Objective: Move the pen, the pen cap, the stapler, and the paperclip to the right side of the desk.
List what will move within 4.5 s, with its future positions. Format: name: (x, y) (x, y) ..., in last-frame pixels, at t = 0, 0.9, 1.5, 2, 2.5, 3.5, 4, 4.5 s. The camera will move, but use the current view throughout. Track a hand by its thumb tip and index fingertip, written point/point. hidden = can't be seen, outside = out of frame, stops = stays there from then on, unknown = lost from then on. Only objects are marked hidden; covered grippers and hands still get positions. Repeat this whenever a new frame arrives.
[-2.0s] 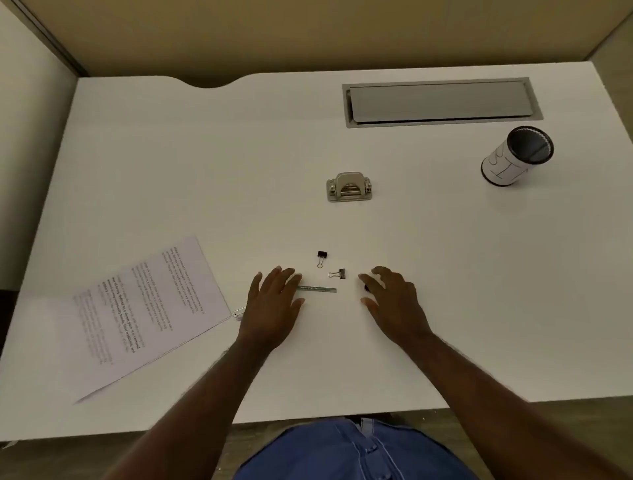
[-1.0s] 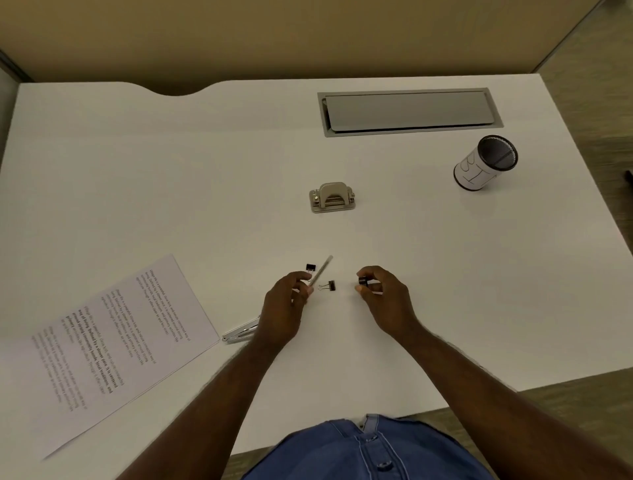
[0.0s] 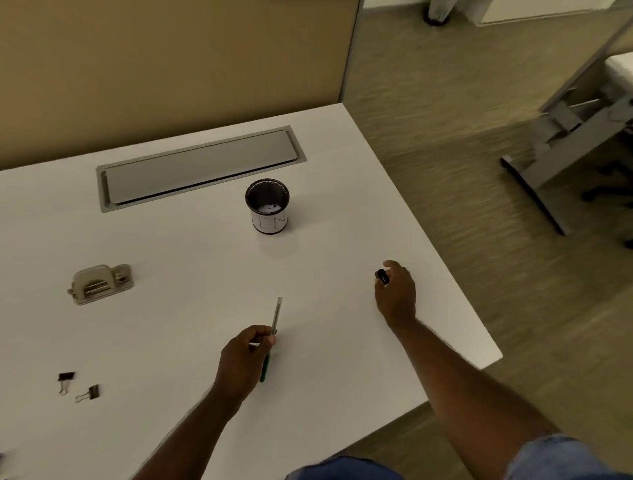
green pen: (272, 336) (314, 307) (382, 273) (393, 266) (387, 265) stops
small black cap: (382, 276) (394, 258) stops
blue and silver stapler: outside outside outside outside outside (9, 464) outside (53, 422)
black binder clip: (91, 393) (91, 393) (91, 393) (91, 393) (91, 393) (78, 403) hidden hidden
black binder clip: (65, 379) (65, 379) (65, 379) (65, 379) (65, 379) (65, 379) (63, 372) (129, 381)
left hand: (271, 336)/(275, 334) (317, 308)/(317, 308) (301, 321)/(300, 320) (250, 344)/(254, 339) (117, 423)/(117, 417) outside outside (23, 439)/(27, 422)
right hand: (380, 279)/(386, 264) (325, 322)/(328, 321) (392, 281)/(389, 288) (396, 273)/(400, 273) (250, 366)/(248, 360) (84, 401)/(74, 404) (41, 398)/(51, 386) (135, 376)/(136, 382)

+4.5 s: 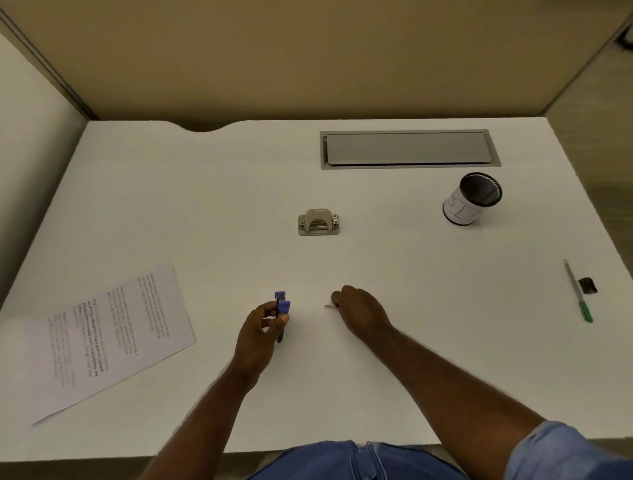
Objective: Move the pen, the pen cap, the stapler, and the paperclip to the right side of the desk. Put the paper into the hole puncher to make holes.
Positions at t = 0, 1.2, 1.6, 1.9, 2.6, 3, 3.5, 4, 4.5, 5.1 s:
blue and silver stapler: (282, 313) (474, 312) (481, 310) (495, 310) (525, 302) (567, 290) (579, 287) stops
black binder clip: (332, 305) (630, 301) outside outside outside outside outside outside hidden hidden
left hand: (288, 314)/(287, 304) (495, 315)/(494, 307) (504, 311)/(500, 305) (516, 310)/(513, 304) (550, 313)/(544, 307) (483, 326)/(459, 290) (461, 337)/(443, 297) (446, 337)/(432, 306) (298, 342)/(284, 316) (83, 360)/(50, 362)
right hand: (346, 302)/(342, 307) (609, 306)/(616, 309) (623, 304)/(626, 303) (592, 313)/(601, 314) (546, 319)/(547, 315) (579, 303)/(591, 311) (586, 307)/(605, 313) (528, 329)/(543, 331) (352, 343)/(349, 333) (187, 328)/(200, 307)

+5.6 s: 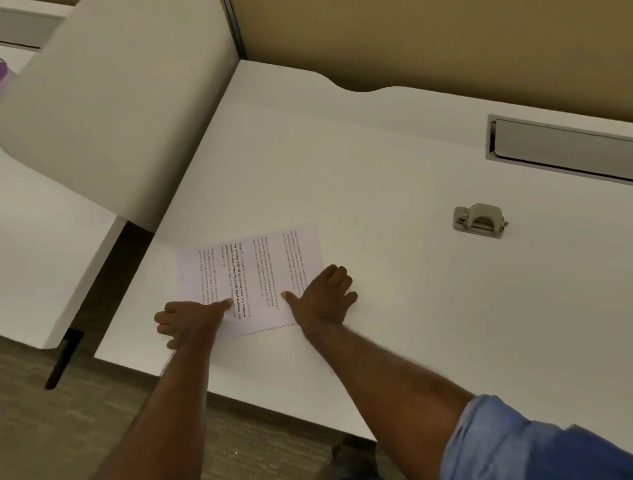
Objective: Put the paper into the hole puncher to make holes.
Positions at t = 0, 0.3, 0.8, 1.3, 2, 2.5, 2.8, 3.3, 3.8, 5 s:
printed paper sheets: (255, 278) (257, 278) (254, 278) (261, 282) (399, 294) (477, 286) (479, 279) (478, 275) (477, 267) (468, 266)
left hand: (230, 301)/(171, 312) (231, 300)/(177, 309) (230, 300)/(185, 302) (198, 294)/(185, 296) (329, 285)/(336, 293) (406, 267)/(409, 281) (410, 262)/(412, 276) (408, 260)/(411, 272) (407, 251)/(413, 259) (436, 289)/(433, 232)
right hand: (284, 292)/(329, 277) (285, 286)/(323, 273) (283, 285)/(320, 268) (323, 263)/(329, 268) (488, 300)/(486, 313) (562, 297)/(555, 310) (562, 289)/(555, 300) (560, 284)/(557, 295) (558, 275)/(549, 286) (468, 171)/(482, 166)

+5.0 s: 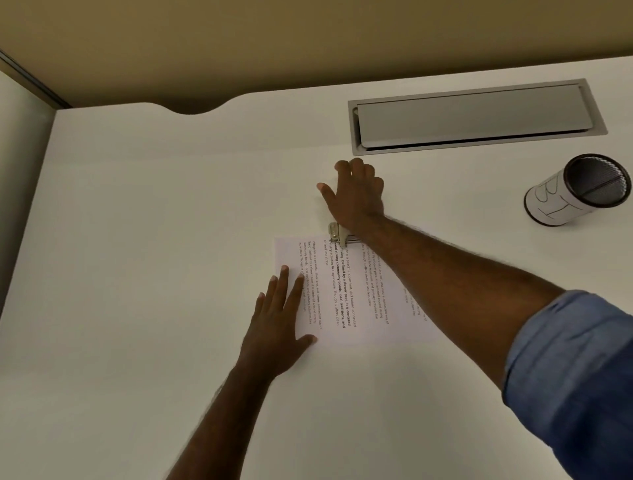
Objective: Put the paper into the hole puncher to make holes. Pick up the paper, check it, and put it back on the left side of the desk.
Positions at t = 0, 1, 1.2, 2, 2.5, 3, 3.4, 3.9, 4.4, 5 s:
printed paper sheets: (353, 290) (353, 290) (353, 290) (353, 290) (364, 285) (364, 291) (363, 294) (362, 297) (353, 297) (341, 306)
left hand: (318, 332)/(293, 272) (314, 330)/(296, 274) (314, 330)/(296, 274) (313, 331)/(295, 275) (313, 332)/(295, 277) (285, 330)/(249, 306) (271, 336)/(283, 345) (271, 346)/(283, 349) (264, 342)/(274, 342) (250, 355)/(260, 353)
right hand: (323, 184)/(341, 170) (325, 186)/(343, 168) (318, 185)/(343, 155) (391, 245)/(394, 227) (429, 273)/(437, 272) (437, 298)/(432, 303) (436, 307)/(431, 311) (437, 308)/(433, 314) (428, 307)/(425, 313) (414, 317)/(413, 325)

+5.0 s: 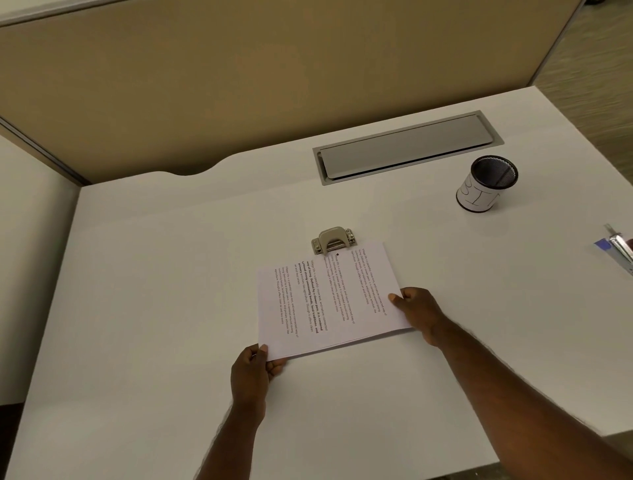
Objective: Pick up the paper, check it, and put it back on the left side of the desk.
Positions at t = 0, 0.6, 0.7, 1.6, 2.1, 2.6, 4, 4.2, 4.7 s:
printed paper sheets: (331, 300) (349, 323) (354, 315) (390, 303) (367, 326) (366, 330) (367, 325) (368, 317) (381, 301)
left hand: (262, 350)/(269, 348) (280, 385)/(283, 379) (286, 384)/(287, 380) (320, 293)/(334, 290) (309, 318)/(324, 308) (306, 334)/(322, 328) (313, 332)/(325, 324) (311, 322)/(325, 315) (321, 321)/(326, 308)
right hand: (390, 296)/(391, 303) (418, 316)/(416, 321) (427, 305)/(425, 311) (409, 258)/(405, 256) (428, 288)/(422, 287) (436, 314)/(431, 315) (427, 322)/(426, 312) (433, 310)/(427, 310) (446, 291)/(438, 290)

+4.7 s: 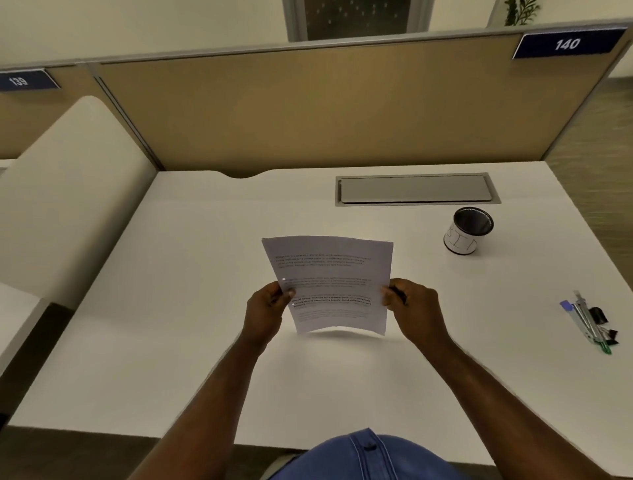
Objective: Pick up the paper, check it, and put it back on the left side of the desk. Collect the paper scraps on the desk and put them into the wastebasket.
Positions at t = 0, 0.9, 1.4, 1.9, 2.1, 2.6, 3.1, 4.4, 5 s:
printed paper sheets: (333, 283) (334, 280) (295, 270) (185, 301) (160, 310) (141, 317) stops
left hand: (290, 291)/(297, 283) (289, 289)/(294, 280) (248, 278)/(254, 274) (142, 295)/(148, 295) (124, 300)/(126, 306) (112, 308)/(110, 310) (151, 308)/(141, 297) (338, 352)/(309, 308) (324, 356)/(290, 317)
right hand: (386, 290)/(381, 288) (386, 288)/(380, 289) (337, 258)/(336, 260) (217, 288)/(220, 296) (193, 296)/(196, 303) (172, 308)/(177, 310) (225, 310)/(223, 308) (350, 339)/(360, 309) (349, 326)/(338, 303)

